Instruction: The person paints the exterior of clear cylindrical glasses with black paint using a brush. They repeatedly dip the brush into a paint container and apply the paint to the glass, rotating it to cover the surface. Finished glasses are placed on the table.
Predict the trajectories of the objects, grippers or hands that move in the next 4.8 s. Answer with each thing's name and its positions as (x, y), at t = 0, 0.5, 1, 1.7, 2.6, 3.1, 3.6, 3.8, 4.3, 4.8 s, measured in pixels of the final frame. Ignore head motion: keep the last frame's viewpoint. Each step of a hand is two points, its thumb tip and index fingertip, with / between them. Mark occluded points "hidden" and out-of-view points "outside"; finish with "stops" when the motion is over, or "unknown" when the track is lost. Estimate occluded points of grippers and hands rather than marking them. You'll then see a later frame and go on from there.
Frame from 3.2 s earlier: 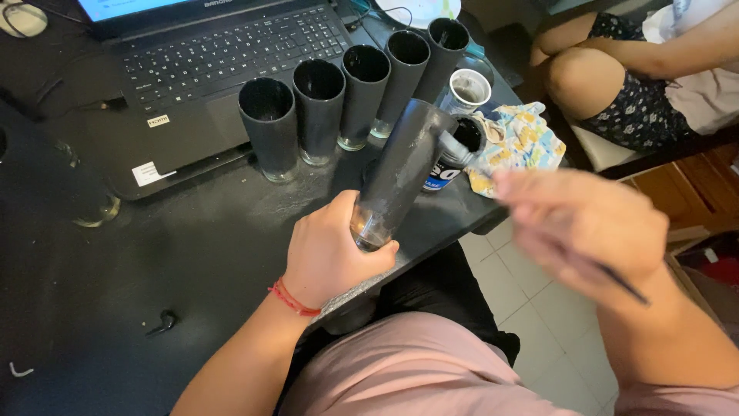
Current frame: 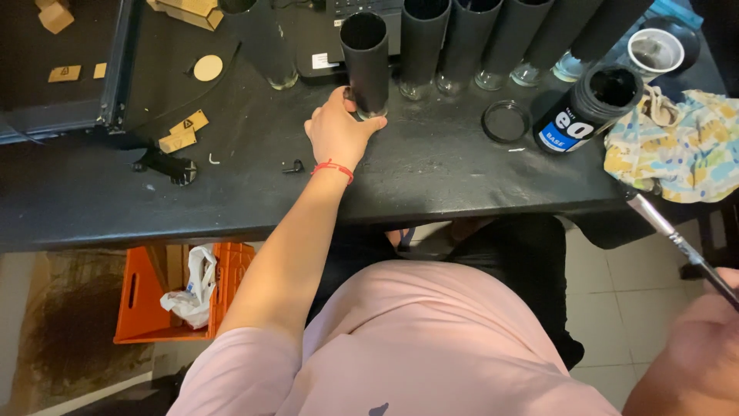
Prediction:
black-handled paintbrush: hidden (670, 262) (625, 250) (516, 191) (457, 172) stops
black-painted tall glass: (366, 67) (365, 56) (366, 52) (363, 57) (369, 51) stops
black-painted tall glass: (262, 40) (262, 40) (262, 40) (262, 40) (262, 40) (262, 40) (261, 35) (262, 48) (302, 62) (315, 55)
left hand: (385, 123)/(359, 108) (382, 109)/(359, 100) (380, 106)/(360, 103) (378, 108)/(355, 104) (388, 107)/(354, 86) (329, 109)/(308, 107) (293, 92)/(265, 89) (294, 106)/(265, 101) (325, 118)/(304, 109) (334, 116)/(312, 104)

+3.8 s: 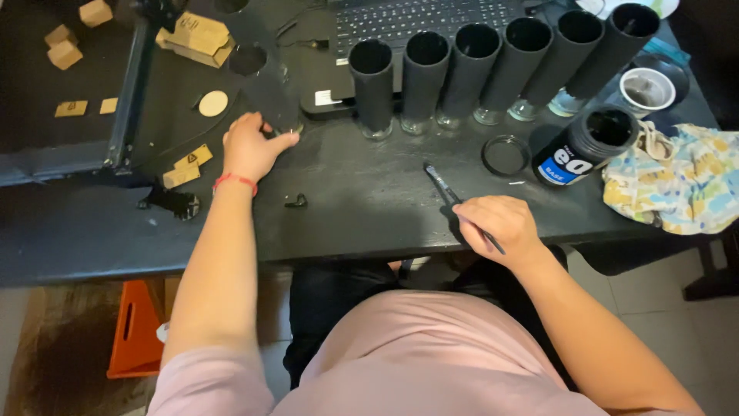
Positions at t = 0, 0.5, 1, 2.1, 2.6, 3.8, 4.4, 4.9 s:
black-handled paintbrush: (463, 208) (463, 208) (464, 208) (465, 206) (466, 207) (584, 258) (598, 264) outside
black-painted tall glass: (267, 90) (306, 103) (319, 96) stops
black-painted tall glass: (245, 18) (245, 18) (245, 18) (253, 56) (263, 102) (269, 98) stops
left hand: (297, 143)/(269, 139) (328, 155)/(307, 146) (336, 153)/(315, 142) (286, 99)/(259, 101) (295, 142)/(270, 138) (266, 187)/(257, 171) (243, 192)/(249, 183) (348, 250)/(346, 238)
right hand: (465, 213)/(459, 216) (464, 211)/(457, 216) (465, 211)/(458, 214) (469, 205)/(458, 208) (472, 206)/(461, 210) (590, 283)/(589, 271) (597, 274)/(592, 269) (712, 86)/(727, 52)

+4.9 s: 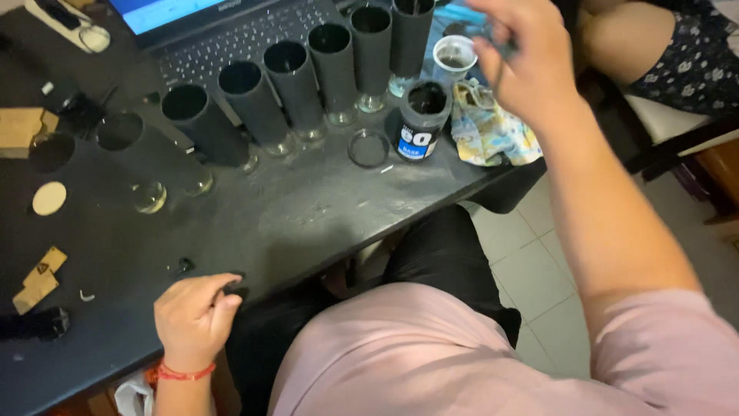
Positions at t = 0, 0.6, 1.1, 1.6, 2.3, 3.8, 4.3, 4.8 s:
black-handled paintbrush: (491, 31) hidden hidden (377, 164) (506, 111) (458, 78) (498, 52) (531, 97)
black-painted tall glass: (409, 42) (377, 70) (326, 117) (306, 209) (316, 215) (330, 232) (336, 206) (348, 189)
left hand: (234, 298)/(237, 284) (234, 314)/(236, 309) (280, 294)/(328, 191) (359, 311)/(333, 263) (329, 285)/(321, 235) (375, 245)/(364, 199) (371, 223)/(373, 208) (343, 241)/(377, 221)

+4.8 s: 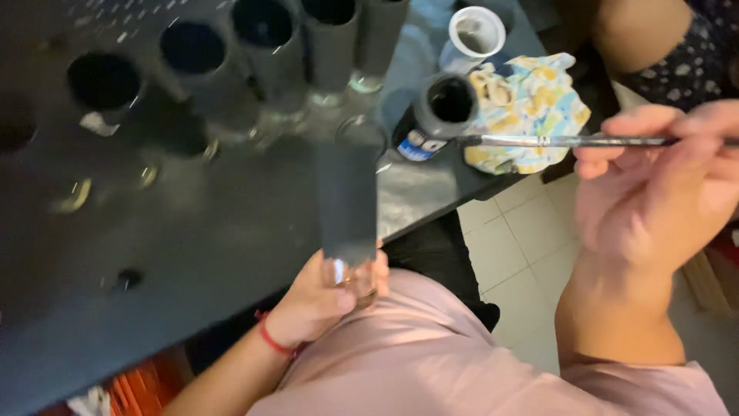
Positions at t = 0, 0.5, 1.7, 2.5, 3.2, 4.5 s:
black-handled paintbrush: (600, 141) (573, 360) outside (577, 404) (581, 340) (576, 371)
black-painted tall glass: (350, 217) (358, 295) (371, 314) (364, 344) (372, 320) (358, 301)
left hand: (349, 303)/(383, 258) (348, 384)/(395, 334) (376, 404)/(381, 373) outside/(374, 415) (380, 415)/(368, 400) (370, 411)/(356, 363)
right hand: (690, 148)/(681, 138) (572, 373)/(604, 368) outside (558, 409)/(558, 376) (566, 362)/(547, 327) (543, 370)/(530, 340)

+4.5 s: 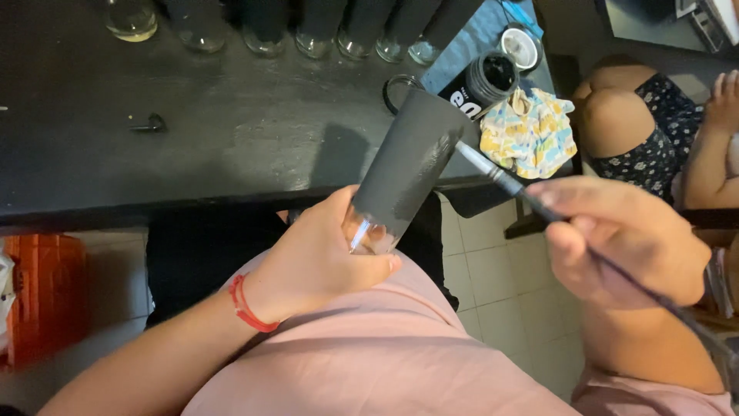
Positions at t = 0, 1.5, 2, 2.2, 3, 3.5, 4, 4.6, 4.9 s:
black-handled paintbrush: (577, 240) (542, 297) (518, 293) (553, 247) (602, 242) (607, 268) (591, 291) (588, 266) (584, 252)
black-painted tall glass: (408, 171) (407, 178) (405, 174) (405, 178) (410, 205) (406, 211) (402, 210) (399, 204) (396, 202)
left hand: (389, 265)/(380, 234) (386, 262)/(380, 247) (390, 263)/(383, 237) (383, 264)/(380, 242) (377, 284)/(395, 271) (387, 299)/(389, 267) (378, 293)/(377, 265) (372, 287)/(373, 261) (374, 285)/(370, 261)
right hand: (548, 246)/(547, 215) (517, 296)/(510, 260) (498, 280)/(499, 264) (552, 252)/(579, 249) (587, 255)/(638, 239) (602, 260)/(649, 251) (585, 272)/(579, 239) (570, 257)/(564, 238) (568, 250)/(561, 230)

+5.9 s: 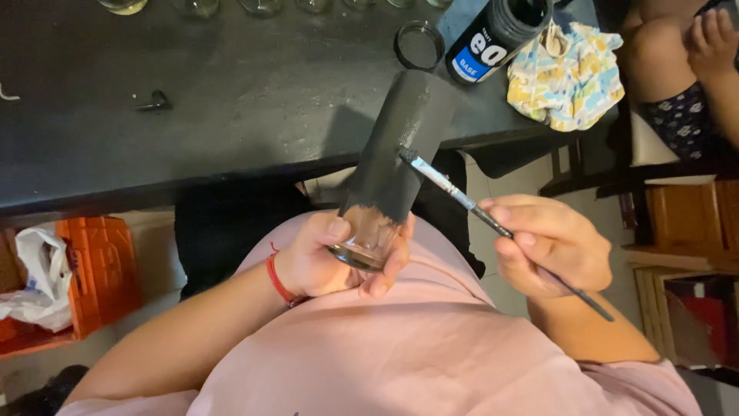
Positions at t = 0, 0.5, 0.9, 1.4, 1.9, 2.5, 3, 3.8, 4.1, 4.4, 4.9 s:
black-handled paintbrush: (502, 231) (538, 249) (561, 224) (573, 192) (585, 165) (537, 279) (596, 190) (598, 228) (595, 236) (532, 321) outside
black-painted tall glass: (395, 170) (394, 179) (393, 188) (395, 190) (391, 189) (393, 186) (392, 188) (390, 204) (391, 203) (395, 203) (401, 204)
left hand: (344, 234)/(406, 240) (359, 250)/(377, 270) (366, 267)/(393, 259) (356, 269)/(394, 260) (348, 267)/(393, 258) (354, 264)/(396, 256) (354, 268)/(373, 270) (343, 280)/(378, 269) (335, 277)/(371, 271) (362, 287)/(360, 277) (370, 285)/(393, 271)
right hand: (503, 243)/(519, 237) (527, 253)/(536, 240) (546, 224)/(554, 212) (575, 192)/(586, 191) (593, 159)/(603, 162) (540, 281)/(525, 246) (596, 194)/(603, 181) (585, 246)/(581, 215) (591, 248)/(581, 211) (537, 319)/(539, 284) outside

